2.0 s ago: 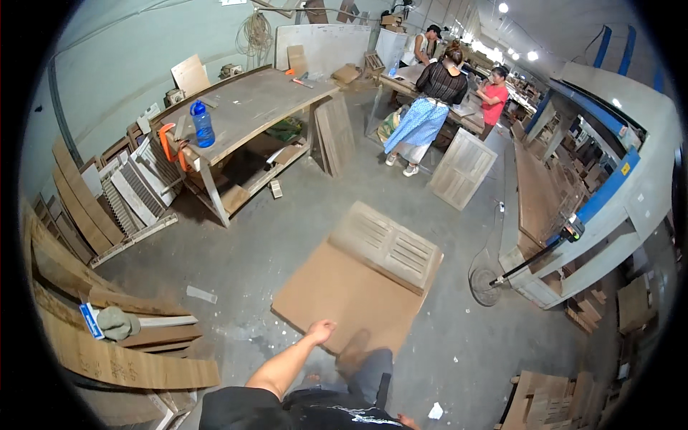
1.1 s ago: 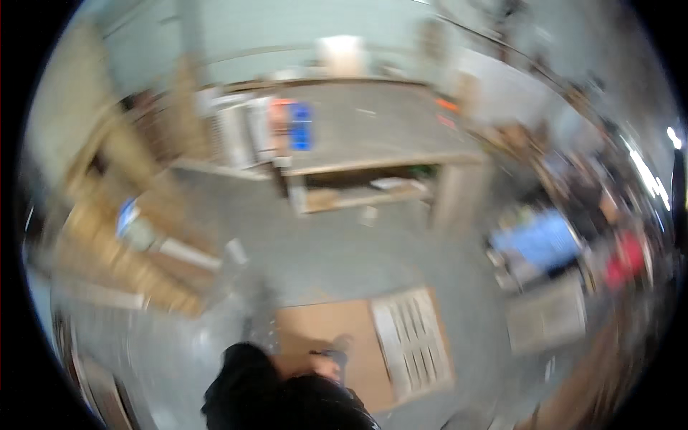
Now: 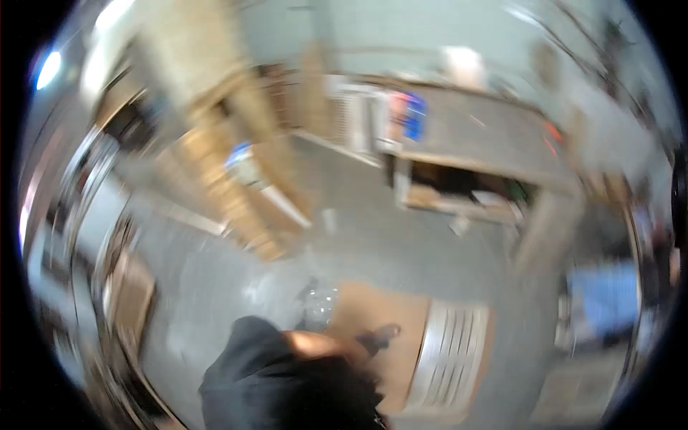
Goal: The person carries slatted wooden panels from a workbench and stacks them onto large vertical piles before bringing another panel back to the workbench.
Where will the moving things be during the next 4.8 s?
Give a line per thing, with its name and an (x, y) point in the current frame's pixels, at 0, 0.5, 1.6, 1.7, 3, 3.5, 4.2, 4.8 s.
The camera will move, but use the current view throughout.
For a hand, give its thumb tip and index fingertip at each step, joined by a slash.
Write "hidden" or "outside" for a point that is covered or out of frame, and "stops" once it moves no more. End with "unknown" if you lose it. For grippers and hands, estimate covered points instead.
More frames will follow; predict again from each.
stack of slatted wooden panels: (449, 359) (449, 359) (456, 364) (457, 365) (448, 354) (448, 327) (445, 345) (429, 343)
left hand: (360, 368)/(359, 364) (373, 361)/(376, 356) (416, 399)/(421, 407) (415, 401)/(420, 408) (391, 388)/(394, 387) (471, 275)/(472, 264) (476, 286)/(468, 291) (462, 279)/(460, 285)
right hand: (412, 375)/(408, 378) (364, 393)/(363, 391) (406, 397)/(415, 394) (405, 397)/(414, 395) (397, 393)/(399, 387) (421, 395)/(413, 397) (421, 406)/(415, 401) (413, 405)/(408, 401)

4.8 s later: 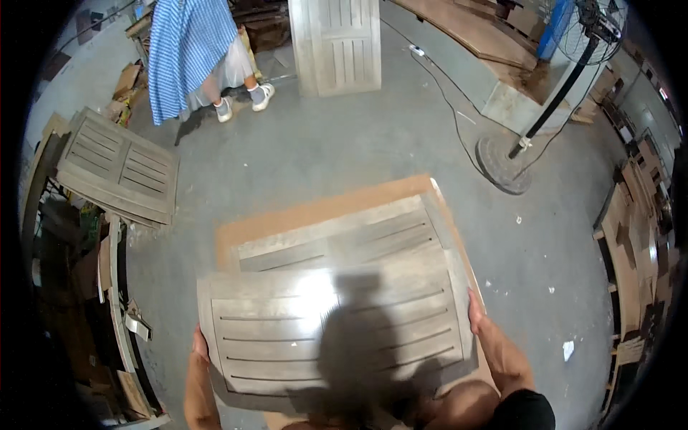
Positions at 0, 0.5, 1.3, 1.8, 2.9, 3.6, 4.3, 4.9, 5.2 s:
stack of slatted wooden panels: (339, 331) (330, 292) (323, 295) (324, 294) (321, 297) (290, 379) hidden hidden hidden
left hand: (197, 316)/(213, 312) (175, 316)/(183, 301) (173, 321)/(181, 304) (173, 321)/(180, 304) (179, 315)/(191, 299) (150, 403)/(174, 398) unknown
right hand: (469, 288)/(458, 294) (528, 254)/(517, 242) (540, 239)/(534, 233) (530, 253)/(536, 243) (527, 253)/(528, 245) (532, 191)/(511, 207) unknown

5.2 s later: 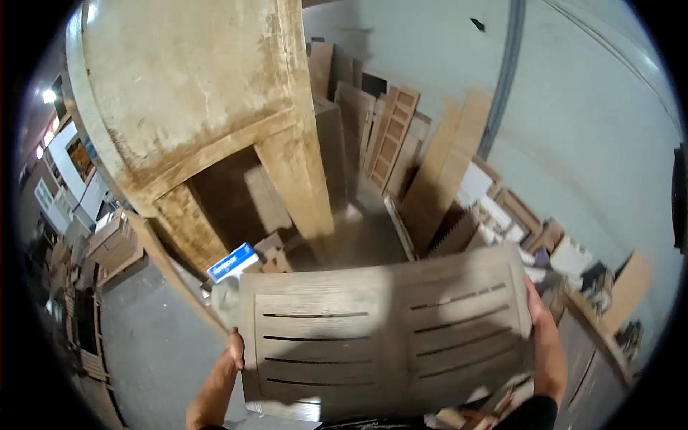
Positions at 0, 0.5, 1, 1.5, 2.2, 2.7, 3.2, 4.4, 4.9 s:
stack of slatted wooden panels: (389, 335) (455, 149) (401, 55) (341, 70) (290, 78) (274, 72) (259, 73) (234, 81) (235, 75)
left hand: (239, 322)/(257, 324) (330, 141)/(336, 151) (286, 97)/(291, 107) (269, 78)/(262, 99) (248, 78)/(245, 93) (245, 70)/(243, 81) (245, 78)/(246, 86) (239, 69)/(243, 79) (266, 79)/(265, 85)
right hand: (528, 272)/(510, 278) (577, 180)/(558, 182) (484, 48)/(478, 56) (382, 43)/(373, 50) (312, 50)/(308, 59) (291, 50)/(287, 56) (263, 47)/(261, 55) (225, 66)/(225, 72) (245, 62)/(241, 66)

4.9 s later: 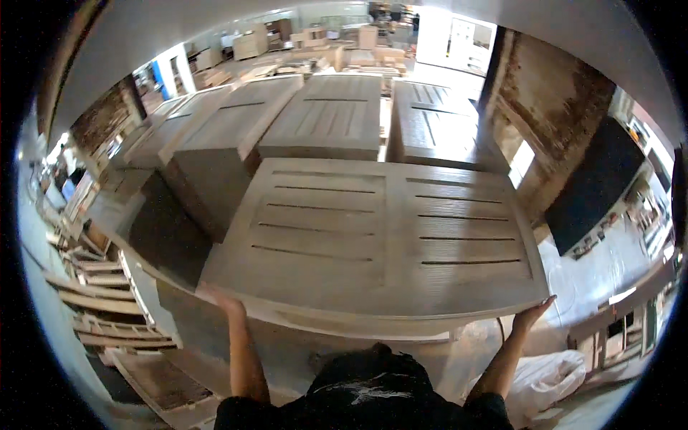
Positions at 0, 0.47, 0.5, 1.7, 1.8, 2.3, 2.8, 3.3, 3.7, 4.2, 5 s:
stack of slatted wooden panels: (387, 234) (382, 224) (390, 224) (386, 220) (378, 219) (375, 220) (381, 215) (382, 205) (382, 205) hidden hidden
left hand: (207, 286)/(208, 278) (211, 271)/(218, 261) (212, 267)/(224, 257) (197, 259)/(218, 240) (191, 255)/(213, 239) (198, 261)/(220, 246) (213, 260)/(235, 253) (217, 320)/(230, 316) (115, 330)/(123, 321) (58, 295)/(54, 276) (60, 232)/(62, 229)
right hand: (555, 297)/(541, 282) (550, 290)/(532, 281) (550, 289)/(533, 283) (554, 282)/(537, 266) (546, 268)/(535, 263) (551, 274)/(554, 270) (556, 274)/(545, 264) (419, 338)/(414, 345) (235, 335)/(243, 336) (177, 325)/(184, 327) (122, 277)/(125, 279)

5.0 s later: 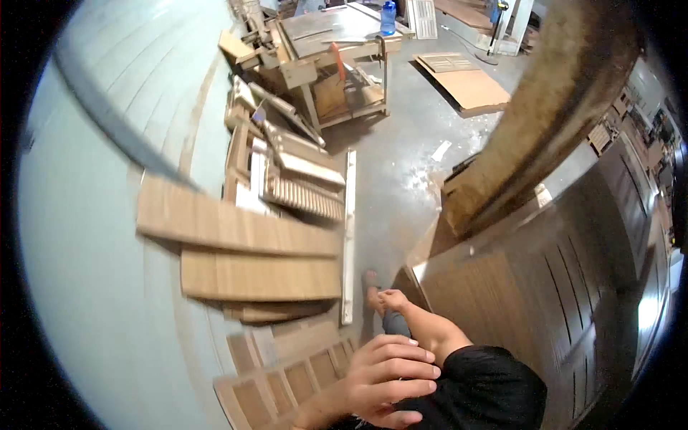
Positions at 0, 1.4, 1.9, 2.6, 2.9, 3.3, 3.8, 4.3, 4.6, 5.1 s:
slatted wooden panel: hidden (362, 45) (362, 45) (347, 41) (351, 33) (365, 41) (350, 12) (319, 34) (314, 46) (315, 50)
left hand: (423, 411)/(436, 381) (427, 33)/(427, 37) (409, 21)/(409, 23) (359, 3)/(358, 5) (346, 8)/(340, 7) (361, 12)/(357, 12) (362, 2)/(356, 5) (353, 17)/(350, 23) (352, 30)/(349, 33) (353, 29)/(349, 31)
right hand: (378, 293)/(378, 297) (459, 97)/(458, 102) (424, 45)/(425, 48) (342, 32)/(341, 33) (351, 27)/(350, 28) (377, 38)/(374, 39) (378, 10)/(377, 12) (343, 13)/(337, 14) (335, 23)/(328, 21) (336, 24)/(329, 23)

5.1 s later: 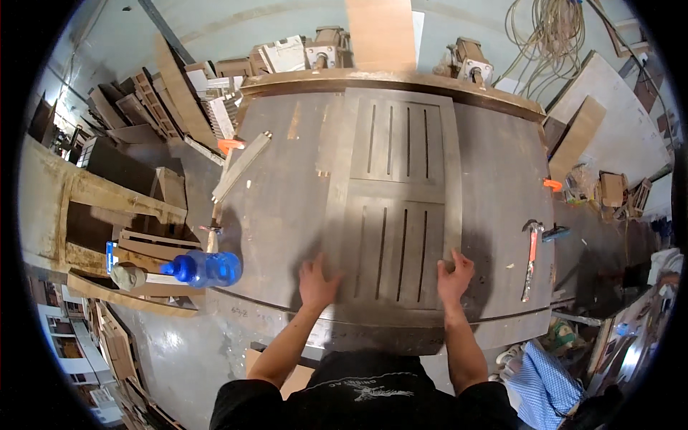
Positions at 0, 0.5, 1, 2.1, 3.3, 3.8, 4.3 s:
slatted wooden panel: (396, 193) (395, 191) (392, 188) (396, 185) (487, 423) outside outside
left hand: (337, 274)/(321, 253) (351, 165)/(329, 146) (351, 162)/(333, 147) (343, 165)/(327, 150) (438, 315)/(445, 312) (399, 419)/(403, 413) (388, 413)/(394, 409)
right hand: (441, 265)/(456, 251) (449, 182)/(459, 171) (446, 179)/(454, 170) (455, 188)/(462, 179) (415, 414)/(419, 413) (327, 422)/(325, 418) (324, 404)/(320, 401)

